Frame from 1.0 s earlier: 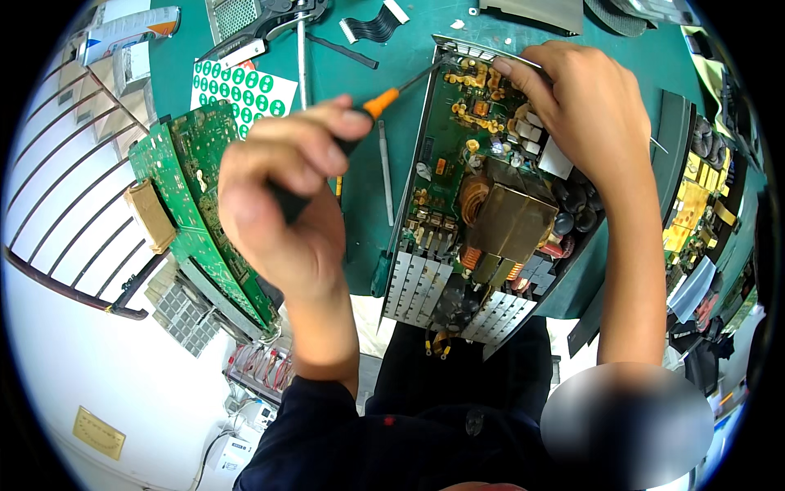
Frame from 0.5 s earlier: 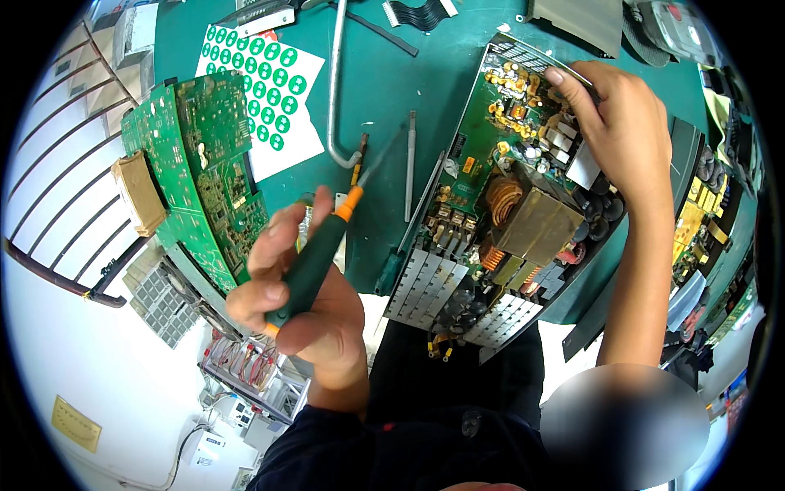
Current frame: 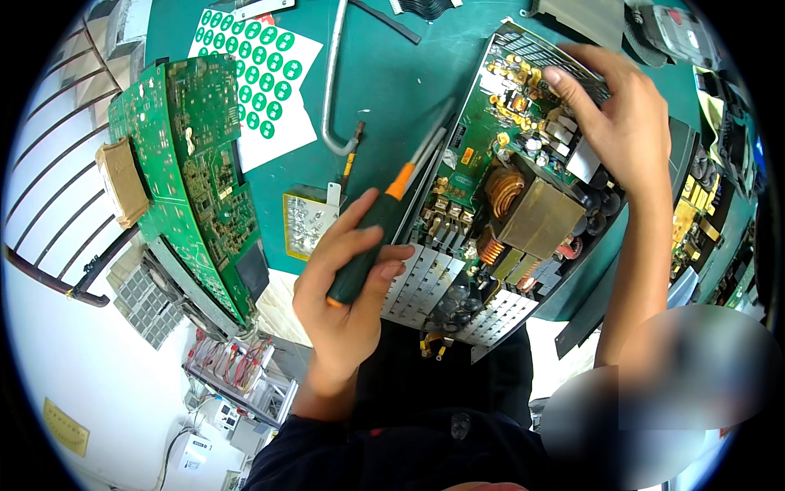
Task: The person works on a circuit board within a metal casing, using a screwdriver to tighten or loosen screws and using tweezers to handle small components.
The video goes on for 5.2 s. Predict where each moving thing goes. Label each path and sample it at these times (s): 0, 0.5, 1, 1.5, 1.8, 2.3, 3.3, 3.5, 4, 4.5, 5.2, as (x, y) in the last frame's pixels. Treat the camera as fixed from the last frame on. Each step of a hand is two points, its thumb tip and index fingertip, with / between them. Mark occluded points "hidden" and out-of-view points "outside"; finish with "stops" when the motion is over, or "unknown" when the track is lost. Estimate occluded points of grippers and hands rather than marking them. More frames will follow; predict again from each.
green and orange screwdriver: (383, 215) (620, 262) (631, 121) (636, 135) (635, 135) (642, 136) (630, 88) (623, 51) (618, 121) (642, 133) (656, 98)
metal casing with circuit board: (509, 199) (518, 197) (514, 196) (516, 193) (525, 183) (525, 179) (530, 195) (529, 202) stops
left hand: (386, 265)/(368, 238) (555, 365)/(595, 331) (455, 129)/(457, 101) (456, 130)/(456, 100) (456, 134)/(457, 99) (454, 137)/(457, 98) (462, 140)/(461, 97) (461, 134)/(465, 98) (462, 128)/(463, 96) stops
right hand: (556, 61)/(571, 44) (584, 251)/(633, 214) (616, 95)/(590, 74) (634, 116)/(603, 85) (648, 135)/(615, 98) (667, 161)/(632, 113) (631, 59)/(587, 50) (581, 9)/(547, 22) (574, 64)/(553, 67) (631, 99)/(592, 79) (629, 61)/(587, 50)

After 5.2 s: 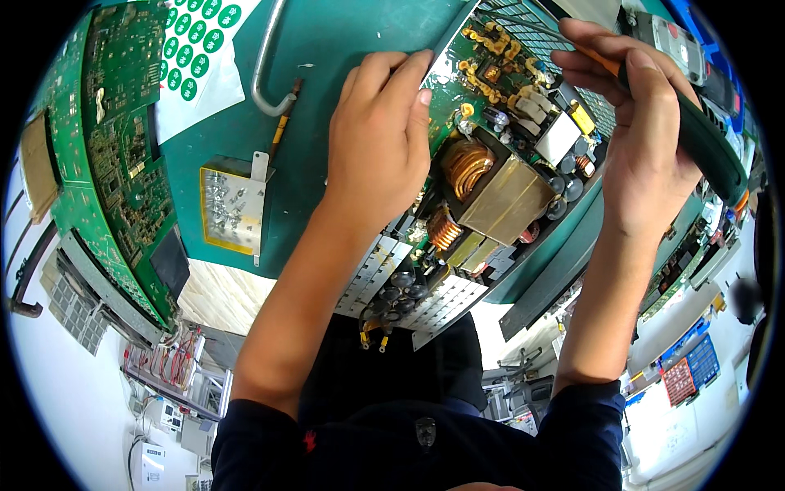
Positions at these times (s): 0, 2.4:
metal casing with circuit board: (478, 184) (422, 174)
left hand: (422, 93)/(429, 61) outside
right hand: (643, 60)/(597, 36) (489, 260)/(475, 256)

